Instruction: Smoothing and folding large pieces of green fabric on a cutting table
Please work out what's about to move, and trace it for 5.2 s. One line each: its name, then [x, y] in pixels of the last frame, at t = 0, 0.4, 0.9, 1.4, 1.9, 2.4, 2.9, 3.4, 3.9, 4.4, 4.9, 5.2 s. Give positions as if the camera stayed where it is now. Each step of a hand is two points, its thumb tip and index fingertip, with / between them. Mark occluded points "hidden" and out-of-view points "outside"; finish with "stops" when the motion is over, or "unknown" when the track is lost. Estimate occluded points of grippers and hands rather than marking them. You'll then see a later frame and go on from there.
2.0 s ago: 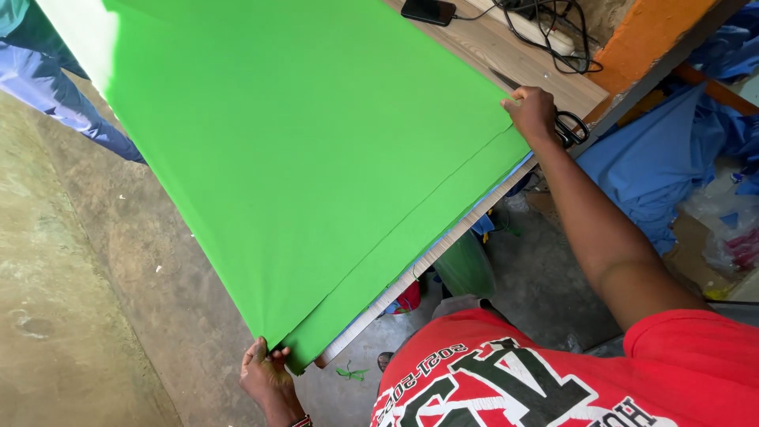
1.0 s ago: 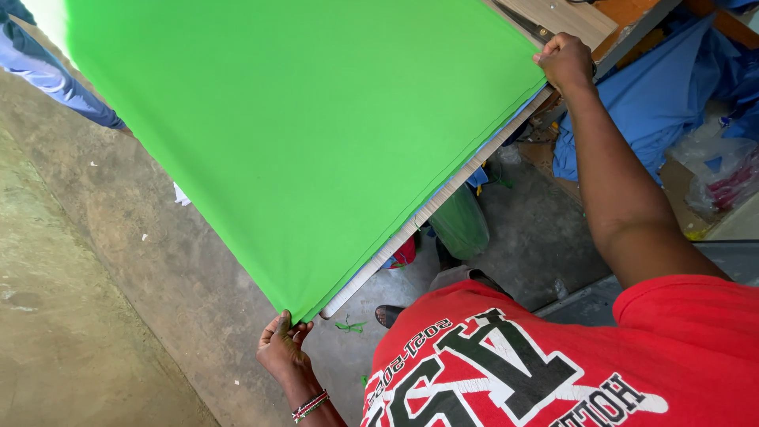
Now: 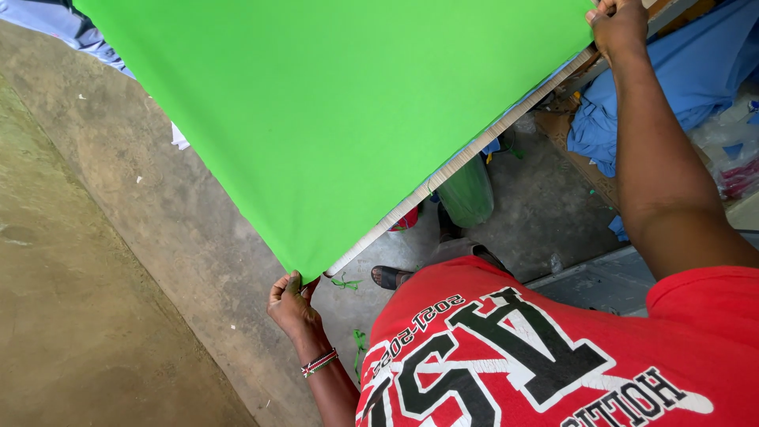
large green fabric sheet: [326, 89] [334, 93] [335, 90] [338, 58] [331, 26] [341, 17] [335, 24] [348, 34] [341, 26] [335, 30] [334, 24] [331, 24]
left hand: [295, 275]/[292, 278] [291, 272]/[290, 275] [283, 218]/[249, 215] [284, 215]/[248, 212] [285, 212]/[248, 208] [289, 211]/[250, 208] [273, 216]/[279, 218] [269, 219]/[274, 221] stops
right hand: [592, 13]/[599, 18] [591, 12]/[599, 13] [587, 16]/[596, 11] outside outside outside outside outside outside stops

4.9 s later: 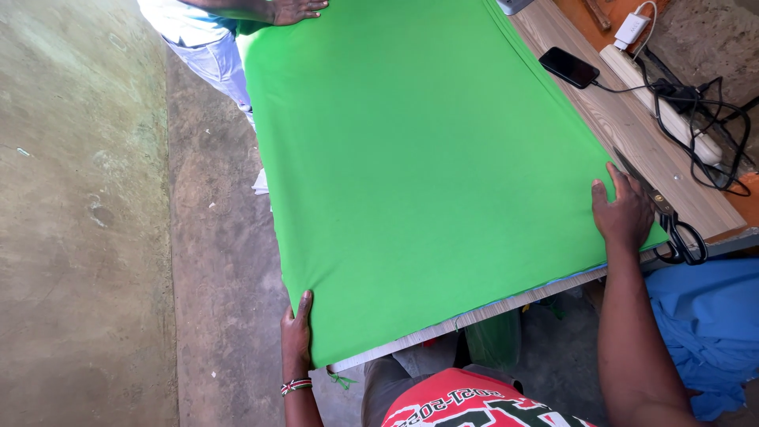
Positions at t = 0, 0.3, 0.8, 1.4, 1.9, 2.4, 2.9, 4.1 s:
large green fabric sheet: [427, 160] [424, 159] [428, 156] [424, 153] [426, 151] [428, 145] stops
right hand: [598, 184]/[610, 164] [598, 185]/[610, 164] [599, 185]/[610, 165] [599, 185]/[610, 166] [600, 184]/[611, 165] [599, 184]/[611, 165] [599, 185]/[611, 165] [605, 179]/[626, 176]

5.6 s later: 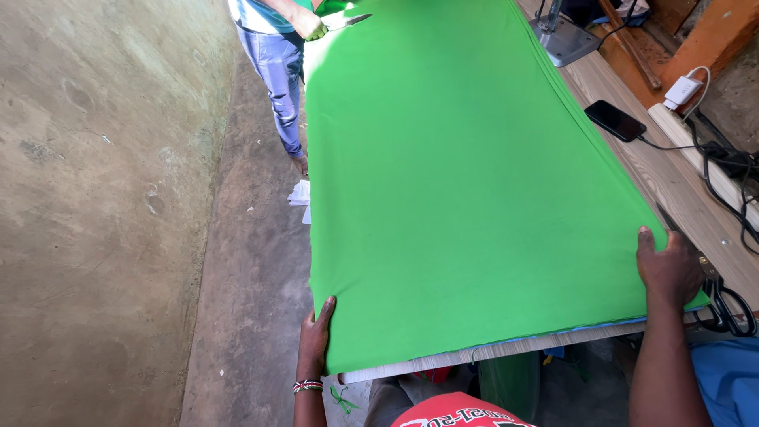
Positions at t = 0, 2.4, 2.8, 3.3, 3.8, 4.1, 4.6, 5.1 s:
large green fabric sheet: [468, 176] [453, 195] [483, 223] [486, 251] [465, 256] [467, 228] [459, 194] [473, 151]
left hand: [331, 299]/[338, 303] outside [614, 379]/[632, 365] outside [475, 302]/[466, 312] [491, 336]/[485, 329] [481, 292]/[462, 266] [481, 286]/[457, 248]
right hand: [644, 229]/[668, 235] [637, 232]/[657, 238] [577, 230]/[594, 235] [612, 198]/[630, 202] [660, 235]/[677, 238] [660, 236]/[680, 238] [661, 236]/[682, 238] [578, 163]/[596, 146]

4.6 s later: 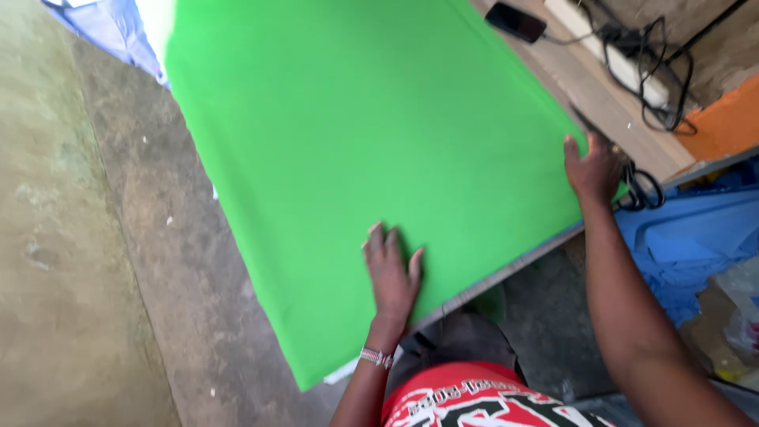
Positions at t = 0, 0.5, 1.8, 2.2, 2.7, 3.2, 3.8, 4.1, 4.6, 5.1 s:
large green fabric sheet: [374, 154] [373, 104] [357, 85] [361, 86] [357, 130] [362, 150] [346, 157] [342, 160] [356, 165] [348, 161]
left hand: [423, 252]/[397, 232] [421, 245]/[387, 216] [412, 254]/[378, 228] [407, 254]/[376, 225] [393, 266]/[373, 242] [313, 339]/[277, 344] [302, 353]/[298, 344] [302, 353]/[299, 345] [301, 358]/[302, 349] [300, 348]/[298, 343]
right hand: [569, 139]/[586, 135] [481, 86]/[494, 64] [433, 55]/[443, 25] [519, 155]/[534, 122] [553, 181]/[572, 153] [556, 178]/[574, 150] [564, 216]/[583, 192] [531, 261]/[554, 249] [401, 393]/[390, 375] [398, 291]/[390, 275]

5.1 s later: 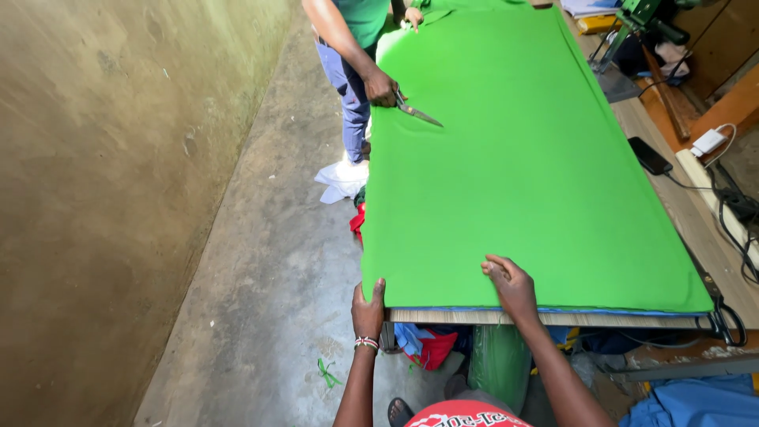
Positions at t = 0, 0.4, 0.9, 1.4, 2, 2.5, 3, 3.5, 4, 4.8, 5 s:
large green fabric sheet: [510, 154] [514, 153] [518, 153] [517, 153] [513, 152] [511, 152] [511, 153] [515, 152] [513, 154] [529, 146] [532, 147]

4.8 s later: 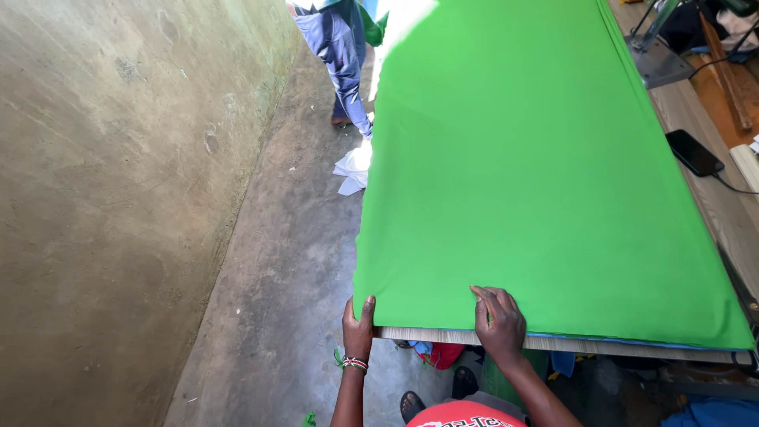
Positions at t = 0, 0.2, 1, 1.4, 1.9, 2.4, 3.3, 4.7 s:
large green fabric sheet: [528, 160] [535, 159] [552, 162] [548, 165] [551, 161] [558, 161] [531, 167] [379, 190]
left hand: [369, 298]/[369, 293] [370, 298]/[370, 293] [371, 298]/[371, 293] [370, 299]/[370, 294] [371, 299]/[371, 294] [372, 298]/[371, 294] [369, 299]/[372, 296] [260, 292]/[281, 294]
right hand: [482, 299]/[472, 287] [483, 299]/[473, 287] [482, 303]/[472, 291] [481, 303]/[471, 292] [481, 303]/[472, 292] [483, 304]/[472, 292] [480, 302]/[469, 291] [333, 316]/[327, 317]

